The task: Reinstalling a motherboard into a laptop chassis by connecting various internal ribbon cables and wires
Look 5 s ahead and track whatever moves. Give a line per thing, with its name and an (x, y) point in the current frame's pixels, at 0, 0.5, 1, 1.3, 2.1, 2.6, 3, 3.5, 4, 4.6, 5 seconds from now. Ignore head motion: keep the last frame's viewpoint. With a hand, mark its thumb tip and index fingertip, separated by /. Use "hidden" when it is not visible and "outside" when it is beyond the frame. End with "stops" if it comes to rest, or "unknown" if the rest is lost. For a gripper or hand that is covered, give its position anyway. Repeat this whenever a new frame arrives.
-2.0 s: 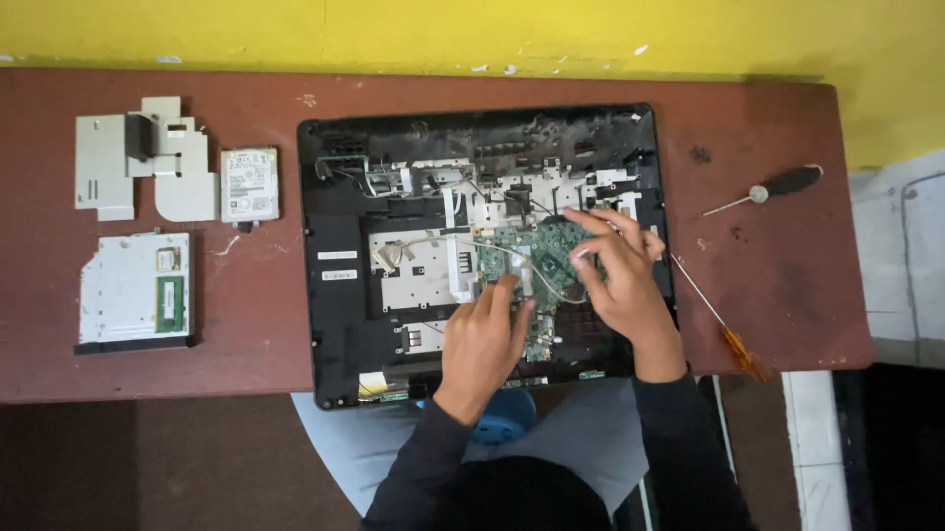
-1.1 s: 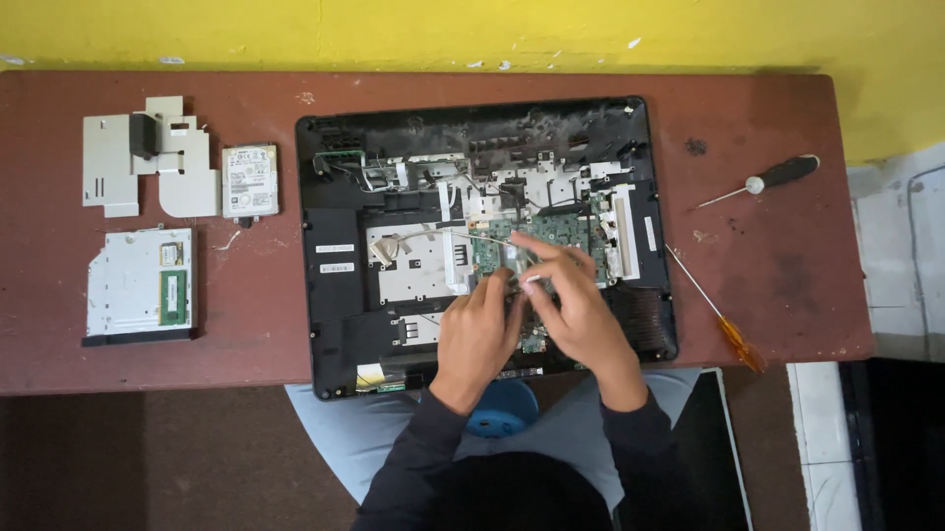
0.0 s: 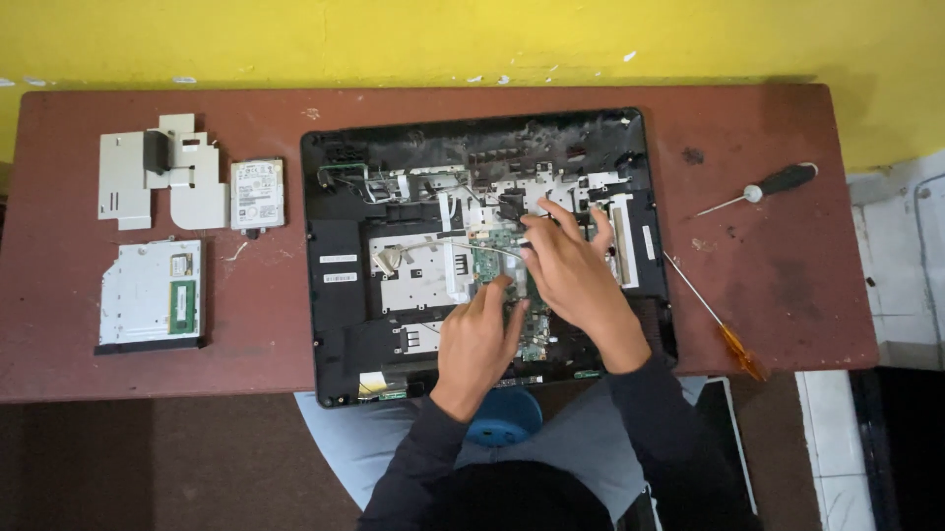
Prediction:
narrow green and silver circuit board strip: (520, 279) (520, 279) (520, 279) (507, 286) (570, 290) (428, 298) (271, 229) (227, 267) (230, 272) (218, 277) (223, 269)
left hand: (522, 304)/(509, 281) (524, 303)/(508, 281) (521, 302)/(505, 278) (508, 302)/(496, 261) (295, 311)/(276, 296) (270, 324)/(286, 318) (255, 323)/(275, 316) (252, 322)/(269, 318) (251, 325)/(269, 321) (251, 320)/(265, 314) (264, 315)/(271, 309)
right hand: (524, 250)/(529, 248) (537, 270)/(539, 267) (536, 259)/(537, 241) (522, 285)/(514, 272) (595, 286)/(605, 267) (442, 296)/(441, 256) (276, 215)/(259, 182) (224, 252)/(212, 225) (222, 255)/(228, 231) (214, 263)/(229, 240) (269, 264)/(267, 242)

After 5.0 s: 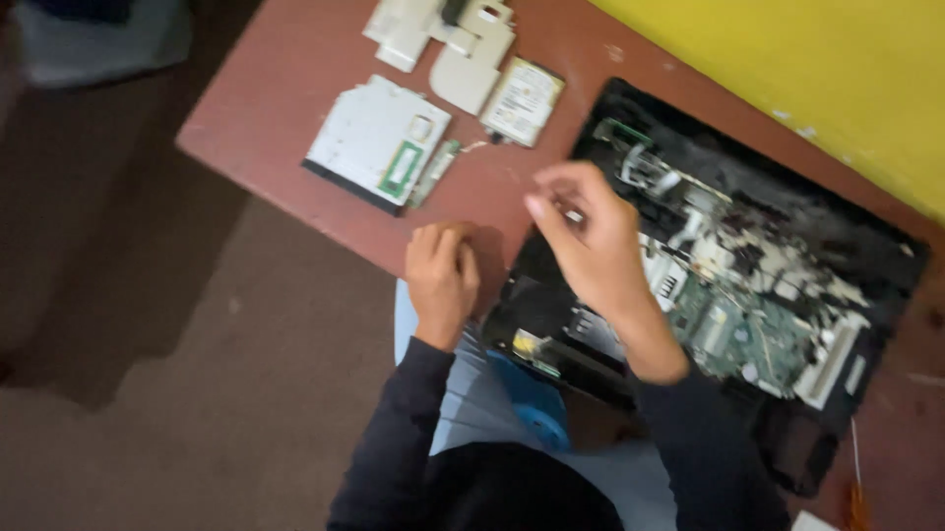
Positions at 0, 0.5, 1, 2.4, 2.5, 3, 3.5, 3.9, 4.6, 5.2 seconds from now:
silver coin cell battery: (750, 375) (750, 375) (750, 375) (753, 368) (754, 368) (759, 368) (786, 393) (790, 359) (528, 160) (510, 112)
right hand: (534, 202)/(544, 179) (861, 483)/(865, 473) (821, 444)/(815, 433) (746, 374)/(760, 364) (745, 375)/(759, 364) (752, 374)/(754, 363) (781, 397)/(782, 388) (795, 363)/(793, 347) (533, 157)/(538, 163) (510, 112)/(519, 104)

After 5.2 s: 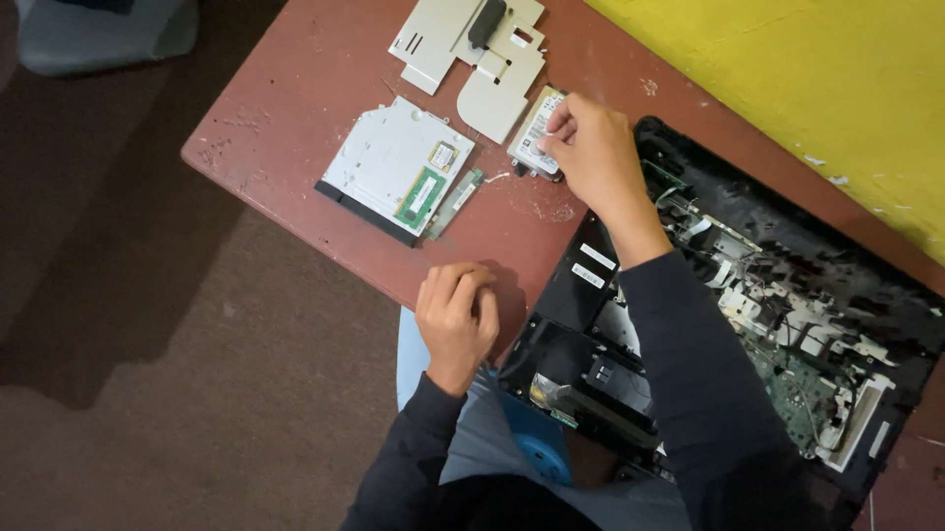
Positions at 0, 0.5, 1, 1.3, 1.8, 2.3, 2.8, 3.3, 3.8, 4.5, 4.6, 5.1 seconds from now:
left hand: (474, 276)/(492, 285) (475, 274)/(490, 283) (504, 280)/(520, 283) (482, 276)/(504, 279) (485, 272)/(508, 269) (486, 277)/(513, 274) (490, 273)/(516, 270) (501, 265)/(514, 267) (491, 274)/(513, 271) (481, 291)/(511, 275) stops
right hand: (541, 143)/(552, 137) (626, 182)/(631, 170) outside (734, 510)/(745, 501) (723, 487)/(722, 471) (742, 483)/(743, 471) (748, 485)/(746, 469) (711, 503)/(719, 486) (701, 498)/(711, 494) (713, 497)/(719, 492) (710, 499)/(721, 495) (717, 497)/(706, 491)

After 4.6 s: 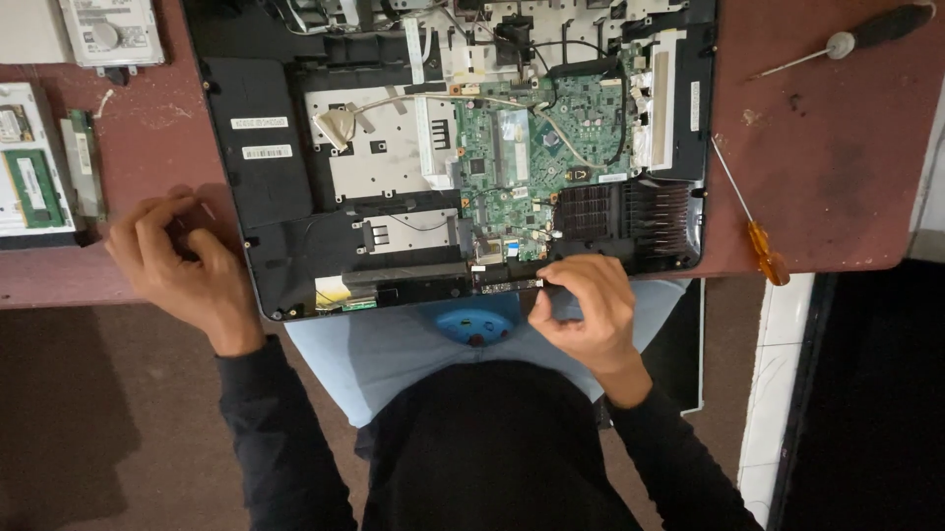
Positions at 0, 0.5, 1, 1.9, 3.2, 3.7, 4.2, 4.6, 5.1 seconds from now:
left hand: (185, 244)/(189, 205) (187, 245)/(189, 207) (186, 244)/(186, 203) (186, 244)/(180, 205) (520, 299)/(497, 235) (525, 302)/(494, 233) (515, 290)/(472, 219) stops
right hand: (538, 288)/(549, 276) (538, 283)/(538, 280) (538, 282)/(540, 279) (536, 284)/(540, 277) (546, 278)/(544, 280) (531, 291)/(538, 278) (545, 251)/(536, 218) (550, 250)/(553, 244) (563, 246)/(551, 239)

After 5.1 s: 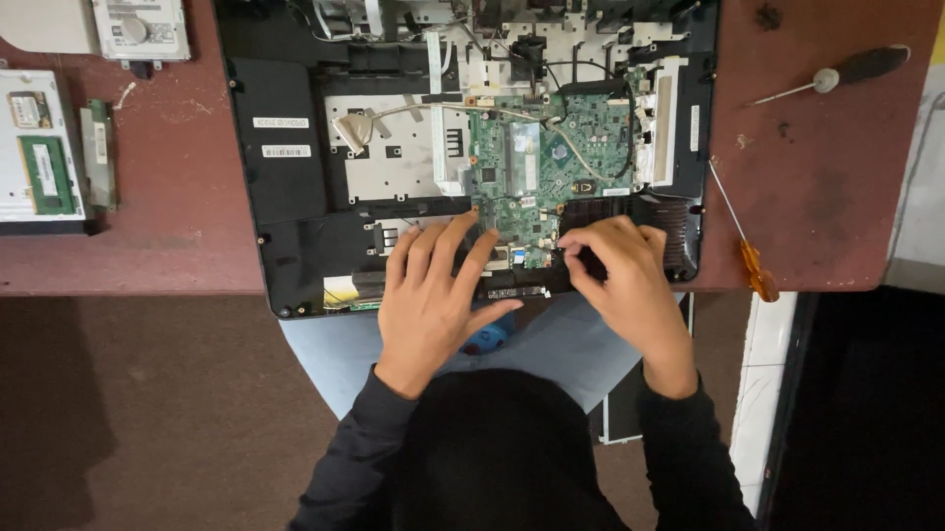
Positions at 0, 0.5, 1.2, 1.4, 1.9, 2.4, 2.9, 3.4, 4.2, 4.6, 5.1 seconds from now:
right hand: (572, 258)/(562, 250) (573, 245)/(560, 242) (554, 243)/(562, 245) (552, 243)/(560, 243) (554, 243)/(562, 246) (556, 244)/(564, 249) (557, 244)/(563, 250) (565, 245)/(557, 234) (555, 243)/(569, 247) (557, 236)/(571, 246) (545, 239)/(559, 251)

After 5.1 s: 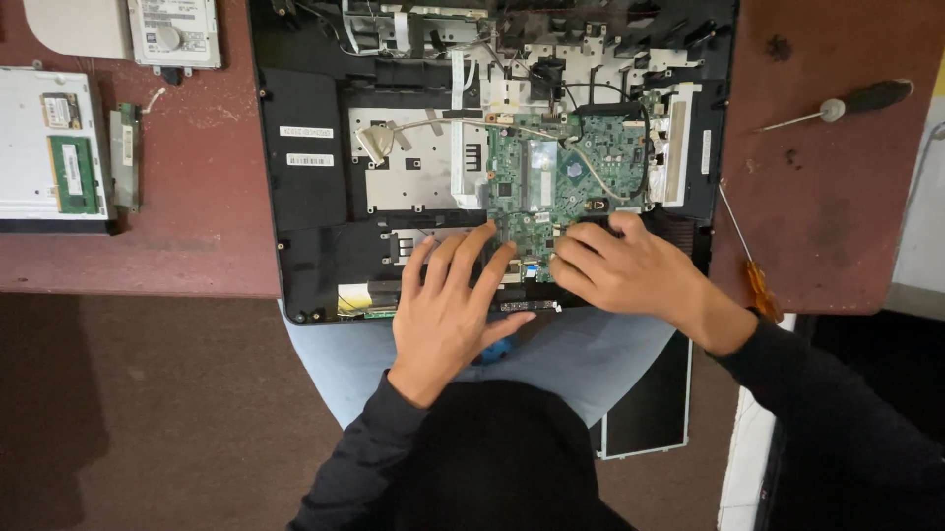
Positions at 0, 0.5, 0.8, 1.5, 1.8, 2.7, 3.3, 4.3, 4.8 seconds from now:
left hand: (530, 308)/(512, 244) (528, 308)/(509, 244) (529, 308)/(509, 242) (527, 311)/(508, 248) (527, 312)/(509, 247) (533, 293)/(511, 243) (543, 287)/(517, 233) stops
right hand: (555, 253)/(568, 265) (562, 256)/(555, 258) (570, 261)/(571, 269) (584, 252)/(591, 261) (574, 268)/(576, 260) (569, 232)/(569, 231) (560, 228)/(558, 234) (563, 222)/(562, 223) (669, 220)/(663, 210)

